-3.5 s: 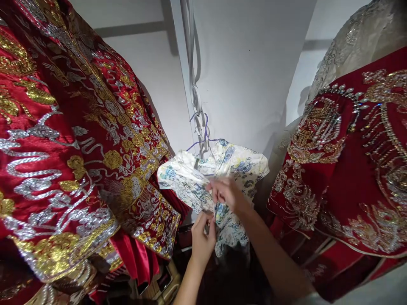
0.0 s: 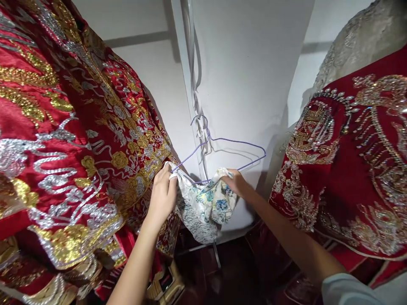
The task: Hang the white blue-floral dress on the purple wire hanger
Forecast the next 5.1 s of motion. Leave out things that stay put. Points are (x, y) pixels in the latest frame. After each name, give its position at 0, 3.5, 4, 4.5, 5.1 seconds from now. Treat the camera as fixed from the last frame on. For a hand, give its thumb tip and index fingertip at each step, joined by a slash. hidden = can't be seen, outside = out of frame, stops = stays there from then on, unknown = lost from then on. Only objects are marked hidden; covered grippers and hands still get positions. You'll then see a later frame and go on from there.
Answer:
white blue-floral dress: (205, 208) (196, 203) (197, 195) (199, 188) (198, 197)
left hand: (178, 176)/(181, 175) (197, 227)/(197, 222) unknown
right hand: (221, 176)/(226, 180) (218, 205)/(219, 220) (234, 193)/(233, 190) (261, 178)/(256, 162) (270, 176)/(262, 168)

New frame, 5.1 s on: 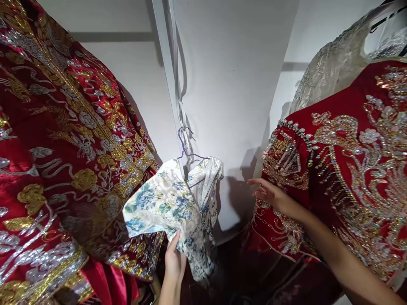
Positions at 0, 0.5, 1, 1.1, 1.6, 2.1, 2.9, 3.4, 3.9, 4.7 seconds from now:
white blue-floral dress: (183, 212) (181, 214) (180, 208) (181, 207) (182, 207) (181, 207) (181, 207) (182, 208) (182, 209) (184, 202)
left hand: (179, 232)/(177, 226) (174, 236)/(169, 235) (176, 233)/(176, 229) (177, 232)/(178, 228) (180, 230)/(177, 230) (179, 231)/(178, 228) (178, 230)/(182, 224) unknown
right hand: (255, 193)/(247, 183) (258, 185)/(252, 180) (264, 181)/(258, 182) (262, 180)/(257, 181) (248, 203)/(243, 197) (253, 195)/(248, 191) (261, 194)/(257, 195) (242, 199)/(240, 200) (198, 216)/(203, 222) (204, 212)/(208, 218)

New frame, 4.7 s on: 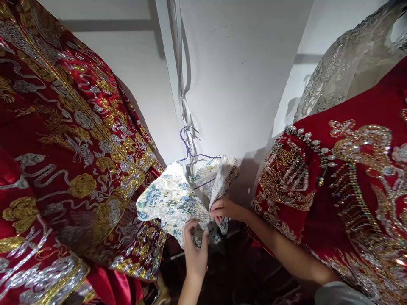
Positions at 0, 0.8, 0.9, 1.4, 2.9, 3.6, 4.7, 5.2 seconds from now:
white blue-floral dress: (188, 205) (192, 202) (191, 202) (193, 202) (205, 213) (213, 242) (228, 253) (214, 231)
left hand: (203, 230)/(197, 226) (208, 219)/(210, 221) (209, 220)/(211, 224) (207, 226)/(211, 230) (163, 212)/(162, 217) (210, 209)/(209, 199) (200, 245)/(199, 230) (198, 223)/(199, 221)
right hand: (208, 216)/(212, 222) (204, 212)/(206, 221) (205, 207)/(208, 215) (209, 179)/(210, 188) (212, 209)/(217, 214) (214, 214)/(214, 216) (250, 223)/(244, 215) (221, 170)/(232, 176)

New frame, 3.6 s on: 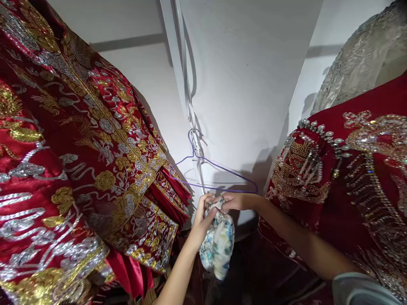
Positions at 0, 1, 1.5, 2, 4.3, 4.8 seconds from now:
white blue-floral dress: (218, 240) (230, 250) (218, 228) (210, 220) hidden (186, 242)
purple wire hanger: (202, 172) (202, 172) (202, 172) (202, 172) hidden (185, 177)
left hand: (215, 207)/(215, 198) (204, 241)/(204, 227) (203, 220)/(204, 218) (193, 217)/(193, 218) unknown
right hand: (220, 213)/(220, 215) (252, 221)/(247, 214) (226, 170)/(238, 176) unknown

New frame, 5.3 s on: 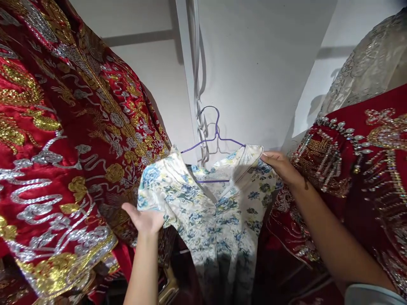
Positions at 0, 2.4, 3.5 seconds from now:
white blue-floral dress: (215, 216) (207, 213) (202, 197)
left hand: (126, 198)/(152, 179) (185, 214)/(166, 209) (212, 229)/(218, 232)
right hand: (258, 155)/(251, 159) (232, 218)/(238, 221) (228, 175)/(232, 181)

